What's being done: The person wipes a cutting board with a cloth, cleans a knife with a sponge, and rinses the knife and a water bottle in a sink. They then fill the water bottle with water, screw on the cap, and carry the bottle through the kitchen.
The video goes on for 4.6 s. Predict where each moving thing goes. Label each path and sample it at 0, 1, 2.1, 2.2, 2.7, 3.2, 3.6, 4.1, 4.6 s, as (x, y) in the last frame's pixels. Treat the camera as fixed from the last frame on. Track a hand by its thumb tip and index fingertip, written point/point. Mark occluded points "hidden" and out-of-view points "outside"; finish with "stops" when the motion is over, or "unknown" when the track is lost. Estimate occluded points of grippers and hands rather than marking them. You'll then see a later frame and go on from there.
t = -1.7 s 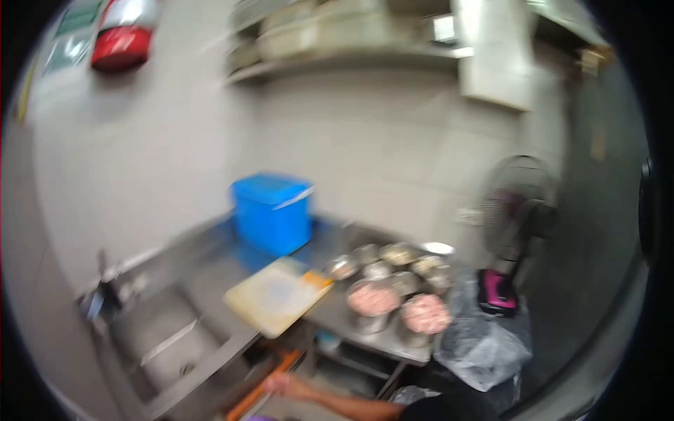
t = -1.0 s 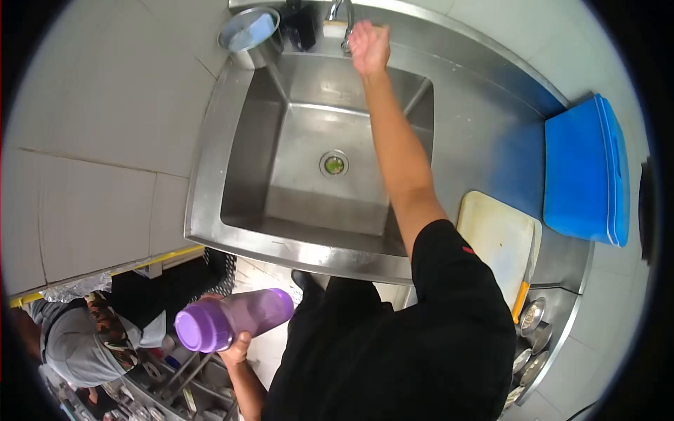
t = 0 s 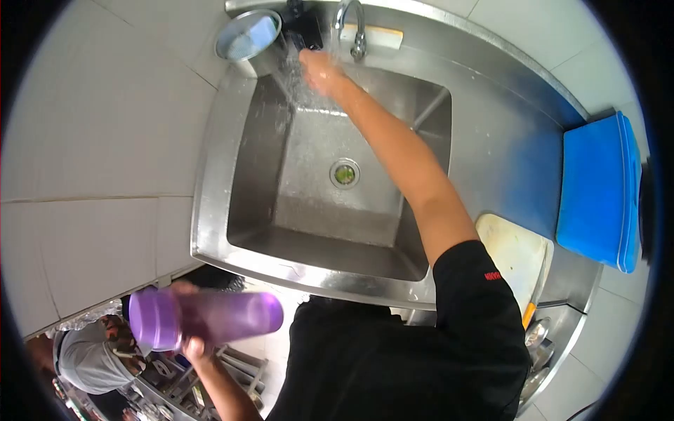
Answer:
purple water bottle: (216, 318) (380, 133) (337, 140) (321, 150) (270, 226) (256, 348) (253, 419) outside outside
purple bottle cap: (144, 318) (400, 69) (298, 93) (293, 105) (244, 170) (242, 341) (234, 413) outside outside
left hand: (199, 338)/(171, 283) (358, 50)/(367, 59) (334, 108)/(318, 96) (330, 125)/(299, 107) (289, 211)/(230, 170) (288, 351)/(207, 333) (259, 416)/(226, 413) outside outside
right hand: (299, 63)/(298, 63) (417, 112)/(421, 98) (385, 128)/(384, 119) (382, 98)/(379, 86) (366, 86)/(371, 72) (362, 137)/(369, 131) (229, 372)/(229, 364) (262, 407)/(257, 393) outside

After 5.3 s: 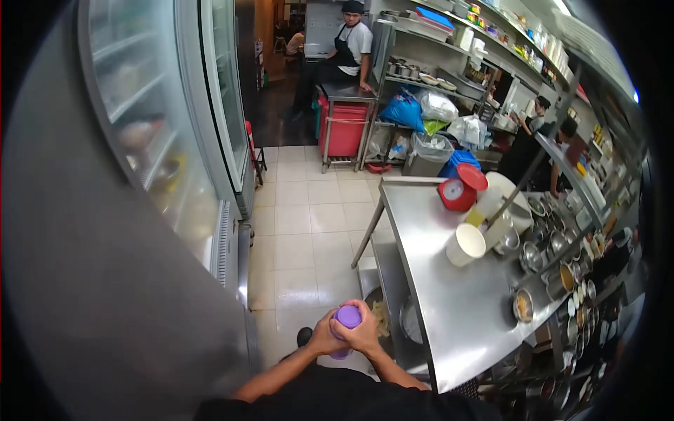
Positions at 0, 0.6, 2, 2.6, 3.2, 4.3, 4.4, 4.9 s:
purple water bottle: (342, 335) (310, 204) (351, 121) (372, 108) (385, 92) (393, 96) stops
purple bottle cap: (349, 316) (316, 189) (360, 110) (379, 99) hidden (366, 176) (365, 176) (360, 177)
left hand: (355, 339)/(344, 307) (323, 208)/(316, 191) (354, 125)/(358, 117) (374, 111)/(379, 106) (381, 94)/(391, 92) (391, 97)/(401, 96) stops
right hand: (334, 320)/(347, 305) (311, 191)/(308, 174) (351, 107)/(363, 108) (374, 98)/(381, 98) (385, 148)/(387, 153) (371, 173)/(368, 182) (370, 173)/(367, 184) (366, 171)/(362, 184)

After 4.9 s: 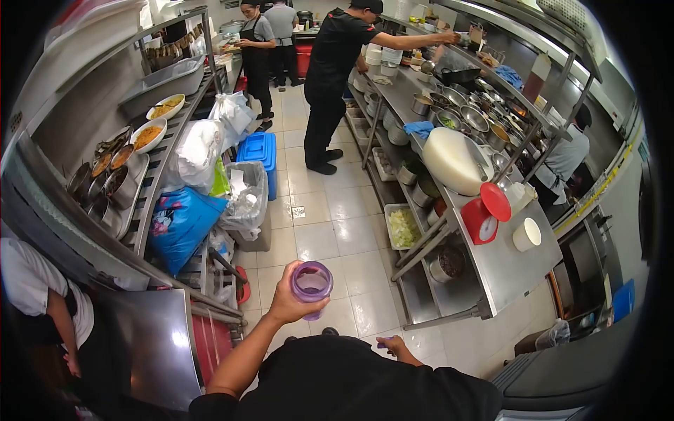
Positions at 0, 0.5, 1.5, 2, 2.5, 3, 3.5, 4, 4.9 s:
purple water bottle: (312, 286) (328, 276) (327, 276) (309, 298) (298, 312) (299, 319) stops
purple bottle cap: (381, 344) (380, 346) (380, 331) (379, 338) (365, 321) (367, 329) (368, 336) stops
left hand: (326, 298)/(306, 261) (340, 294)/(328, 249) (341, 292)/(324, 256) (324, 308)/(301, 278) (312, 318)/(287, 295) (316, 326)/(289, 302) stops
right hand: (375, 336)/(388, 339) (375, 338)/(384, 344) (374, 325)/(382, 334) (371, 325)/(378, 335) (363, 308)/(363, 315) (363, 317)/(366, 327) (360, 326)/(371, 335) stops

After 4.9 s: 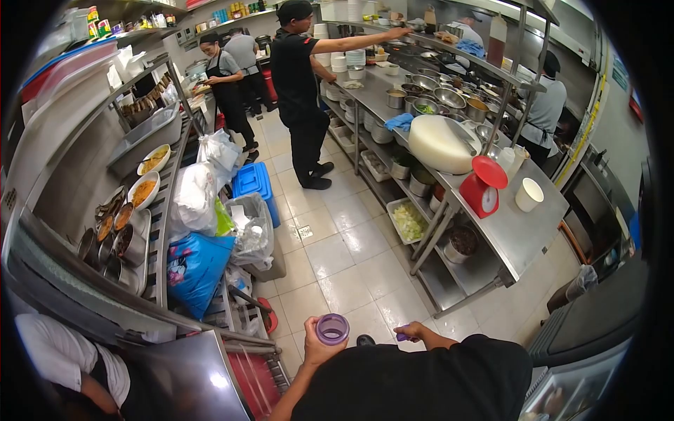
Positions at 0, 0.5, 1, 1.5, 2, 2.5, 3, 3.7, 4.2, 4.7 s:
purple bottle cap: (402, 336) (403, 339) (401, 339) (402, 337) (405, 336) (402, 333) (401, 333) (398, 330) (396, 319) (389, 320)
right hand: (392, 326)/(405, 333) (392, 330)/(405, 337) (390, 330)/(402, 337) (391, 331)/(403, 335) (394, 329)/(405, 335) (392, 326)/(404, 329) (391, 326)/(404, 330) (389, 323)/(398, 326) (391, 306)/(390, 317) (382, 319)/(390, 318)

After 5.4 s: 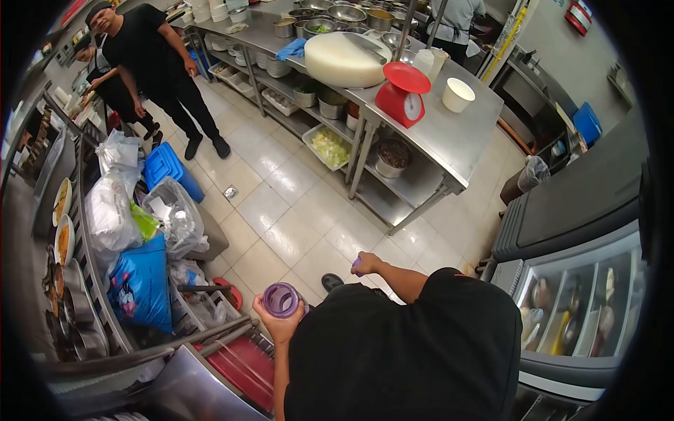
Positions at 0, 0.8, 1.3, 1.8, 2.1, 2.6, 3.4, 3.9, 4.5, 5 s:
purple water bottle: (282, 301) (282, 305) (269, 301) (233, 305) (185, 352) (150, 405) (87, 256) (98, 220) (86, 222) (87, 234)
purple bottle cap: (357, 264) (358, 269) (361, 264) (357, 265) (357, 273) (357, 272) (357, 271) (348, 265) (316, 251) (310, 256)
left hand: (300, 300)/(263, 291) (299, 303)/(262, 296) (281, 299)/(240, 291) (249, 313)/(189, 287) (210, 353)/(126, 314) (175, 390)/(63, 354) (109, 265)/(71, 218) (98, 222)/(79, 192) (87, 226)/(71, 199) (93, 238)/(75, 208)
right hand: (354, 271)/(362, 260) (352, 274)/(365, 268) (356, 271)/(365, 258) (355, 271)/(360, 256) (346, 272)/(353, 272) (339, 272)/(346, 272) (348, 270)/(363, 265) (339, 264)/(354, 260) (308, 254)/(325, 244) (300, 260)/(316, 251)

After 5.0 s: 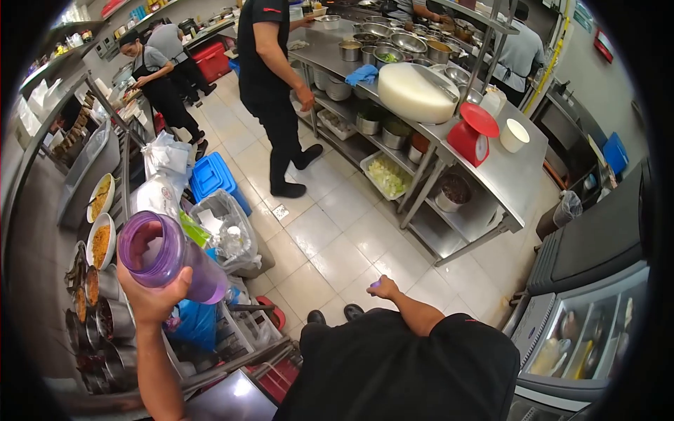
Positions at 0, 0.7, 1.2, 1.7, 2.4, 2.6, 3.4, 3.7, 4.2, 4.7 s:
purple water bottle: (174, 260) (170, 269) (170, 270) (175, 269) (181, 272) (189, 278) (205, 292) (208, 291) (206, 290) hidden
purple bottle cap: (376, 285) (380, 291) (381, 294) (383, 295) (380, 295) (382, 293) (393, 283) (382, 278) (381, 296) (372, 284)
left hand: (186, 268)/(151, 223) (196, 280)/(155, 227) (198, 280)/(148, 228) (202, 283)/(157, 234) (216, 294)/(170, 233) (220, 298)/(171, 235) (231, 313)/(186, 246) stops
right hand: (367, 289)/(381, 281) (371, 294)/(382, 288) (372, 298)/(376, 296) (373, 301)/(378, 298) (372, 302)/(378, 297) (374, 300)/(383, 290) (383, 285)/(396, 279) (373, 281)/(385, 274) (373, 299)/(381, 296) (364, 280)/(370, 281)

